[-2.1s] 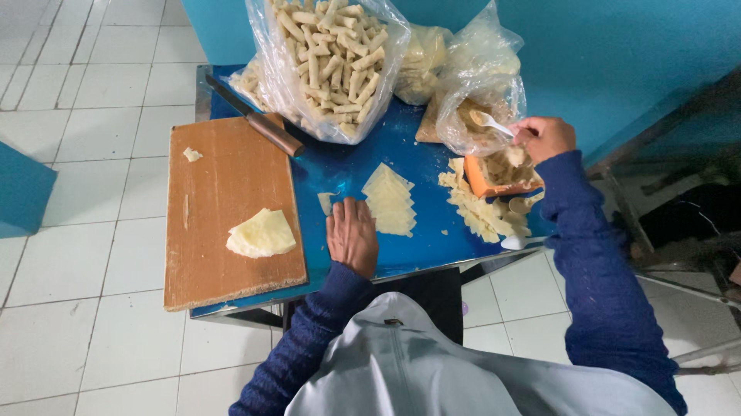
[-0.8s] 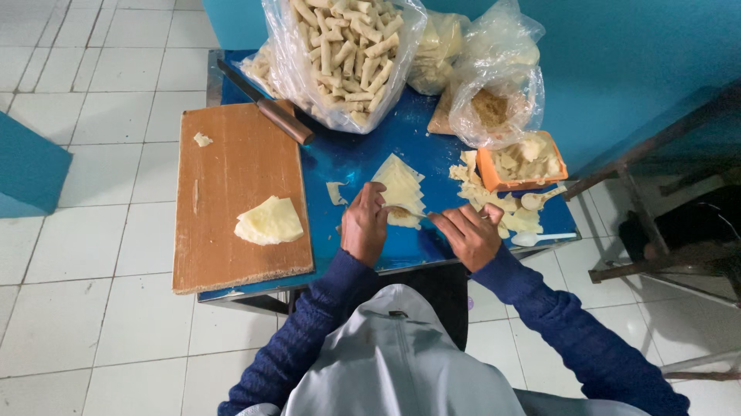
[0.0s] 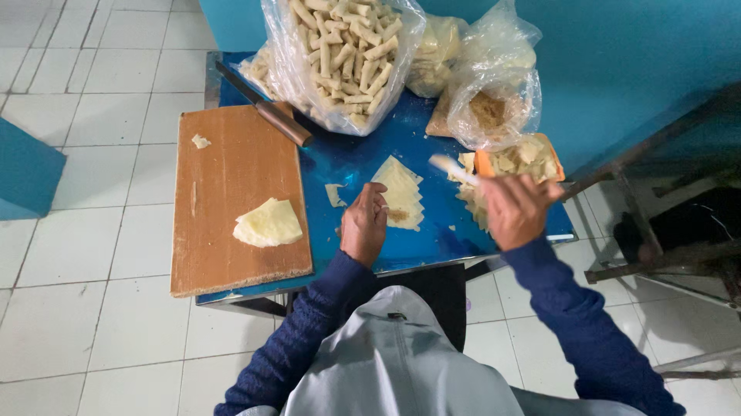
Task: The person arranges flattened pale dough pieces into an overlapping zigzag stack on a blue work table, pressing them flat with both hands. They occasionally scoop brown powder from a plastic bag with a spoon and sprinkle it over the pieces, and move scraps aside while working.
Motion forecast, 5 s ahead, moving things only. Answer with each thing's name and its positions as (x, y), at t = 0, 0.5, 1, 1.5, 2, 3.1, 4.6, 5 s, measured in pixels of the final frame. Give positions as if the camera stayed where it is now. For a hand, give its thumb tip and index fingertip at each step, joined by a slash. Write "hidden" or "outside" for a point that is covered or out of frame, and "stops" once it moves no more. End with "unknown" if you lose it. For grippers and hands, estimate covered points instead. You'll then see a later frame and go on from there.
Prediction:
white plastic filling spoon: (454, 170) (488, 117) stops
pale dough wrapper: (403, 215) (403, 215) (401, 216) (400, 212) (398, 211) (396, 210) (407, 168) hidden
left hand: (382, 208)/(382, 191) (384, 214)/(386, 195) (393, 230)/(392, 203) (395, 230)/(395, 213) (385, 203)/(391, 203) (391, 203)/(391, 203) (401, 234)/(400, 204) (403, 238)/(404, 212)
right hand: (485, 188)/(479, 185) (435, 208)/(435, 203) (421, 221)/(412, 212) (413, 209)/(413, 207) (410, 210)/(402, 203) (401, 211)/(405, 203) (414, 172)/(409, 144) (437, 61)/(429, 33)

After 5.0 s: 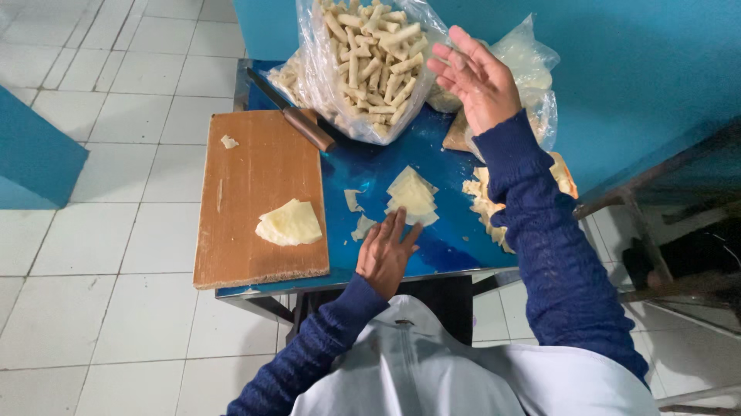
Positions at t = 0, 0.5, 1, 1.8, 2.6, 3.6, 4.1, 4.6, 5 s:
white plastic filling spoon: (504, 134) (504, 134) (505, 130) (517, 140) (423, 211) (511, 135) stops
left hand: (414, 247)/(416, 222) (364, 230)/(365, 217) (374, 224)/(370, 215) (388, 211)/(387, 203) (391, 212)/(390, 198) (399, 223)/(400, 203) (401, 230)/(405, 204) stops
right hand: (458, 78)/(451, 51) (530, 129)/(526, 127) (511, 133)/(514, 137) (534, 152)/(534, 148) (452, 222)/(447, 216) (449, 212)/(447, 205) (434, 215)/(436, 208) (437, 217)/(430, 201) (424, 227)/(424, 209)

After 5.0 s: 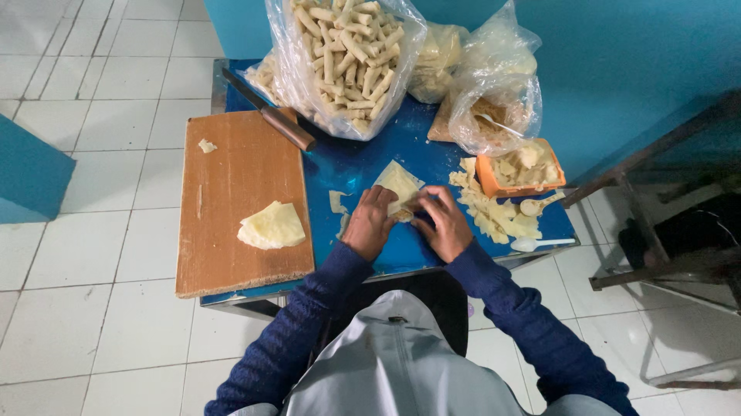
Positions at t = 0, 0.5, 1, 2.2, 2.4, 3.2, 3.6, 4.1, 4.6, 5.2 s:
pale dough wrapper: (401, 208) (401, 202) (398, 205) (398, 199) (396, 198) (401, 179) (400, 175) hidden hidden hidden
small torn dough scrap: (343, 225) (343, 225) (343, 225) (343, 225) (343, 225) (343, 225) (343, 225) (343, 225) (369, 224) (392, 208)
left hand: (394, 222)/(396, 198) (393, 205)/(394, 203) (393, 207)/(393, 203) (385, 194)/(392, 191) (386, 196)/(390, 189) (396, 227)/(399, 206) (400, 228)/(403, 204) (354, 227)/(352, 211) (356, 221)/(358, 216) (381, 208)/(382, 191)
right hand: (414, 221)/(413, 203) (412, 201)/(412, 197) (404, 208)/(403, 201) (403, 199)/(404, 193) (407, 198)/(404, 193) (423, 181)/(401, 156) (408, 176)/(402, 144) (434, 41)/(431, 13) (382, 228)/(378, 208) (398, 195)/(400, 190)

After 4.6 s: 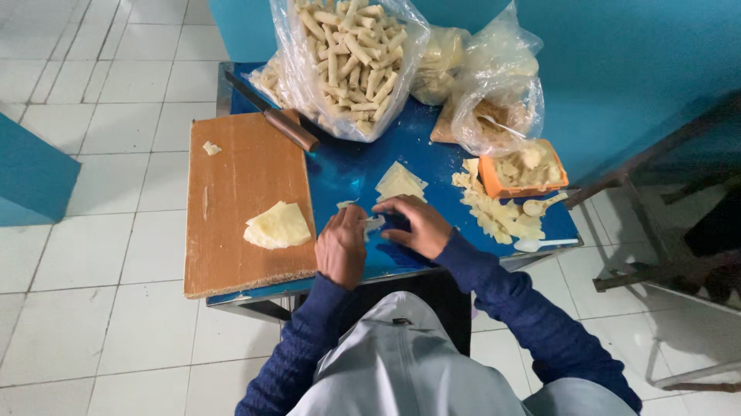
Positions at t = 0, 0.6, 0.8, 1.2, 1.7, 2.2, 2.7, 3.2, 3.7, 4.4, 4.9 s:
white plastic filling spoon: (500, 125) (500, 125) (500, 125) (500, 125) (494, 123) (501, 130) (500, 134) (420, 198) (421, 194) (499, 127) (504, 129)
small torn dough scrap: (373, 224) (396, 209) stops
left hand: (359, 222)/(362, 217) (384, 210)/(386, 192) (391, 204)/(391, 198) (388, 214)/(395, 198) (394, 204)/(395, 198) (390, 206)/(373, 191) (385, 205)/(375, 194) (381, 205)/(371, 193) (383, 201)/(376, 194) (375, 204)/(377, 195) (381, 200)/(377, 191)
right hand: (386, 229)/(382, 209) (401, 196)/(403, 192) (404, 193)/(406, 188) (405, 193)/(408, 188) (513, 123)/(512, 121) (512, 126)/(509, 127) (523, 142)/(521, 138) (443, 198)/(440, 196) (447, 198)/(440, 194) (478, 157)/(477, 151) (424, 199)/(429, 196)

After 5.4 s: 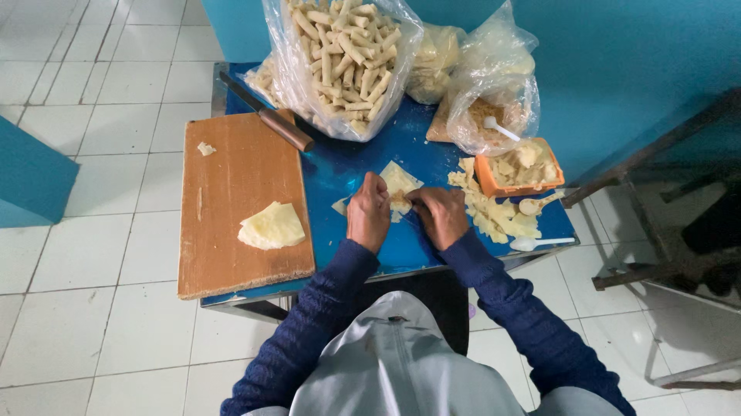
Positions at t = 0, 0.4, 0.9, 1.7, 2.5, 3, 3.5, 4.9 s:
pale dough wrapper: (399, 200) (395, 199) (398, 192) (393, 196) (395, 195) (395, 195) (395, 176) hidden
left hand: (387, 200)/(381, 190) (386, 217)/(388, 192) (387, 191)/(391, 188) (387, 185)/(393, 186) (389, 187)/(388, 185) (383, 189)/(387, 185) (398, 225)/(396, 197) (405, 224)/(404, 197)
right hand: (415, 206)/(410, 198) (410, 201)/(410, 198) (408, 188)/(411, 186) (400, 198)/(398, 193) (400, 193)/(402, 185) (403, 190)/(401, 184) (410, 178)/(395, 160) (486, 68)/(474, 64)

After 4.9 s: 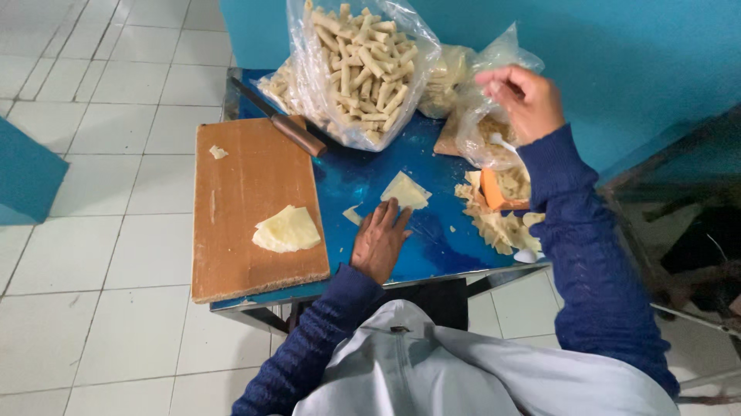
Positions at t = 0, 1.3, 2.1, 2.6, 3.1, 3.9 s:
white plastic filling spoon: (502, 142) (505, 136) (431, 185) (422, 193) (450, 193) (509, 124)
left hand: (408, 234)/(408, 207) (379, 200)/(383, 191) (382, 199)/(378, 184) stops
right hand: (492, 86)/(481, 82) (526, 139)/(521, 139) (457, 191)/(452, 188) (447, 203)/(443, 198) (470, 209)/(465, 203) (517, 140)/(520, 137)

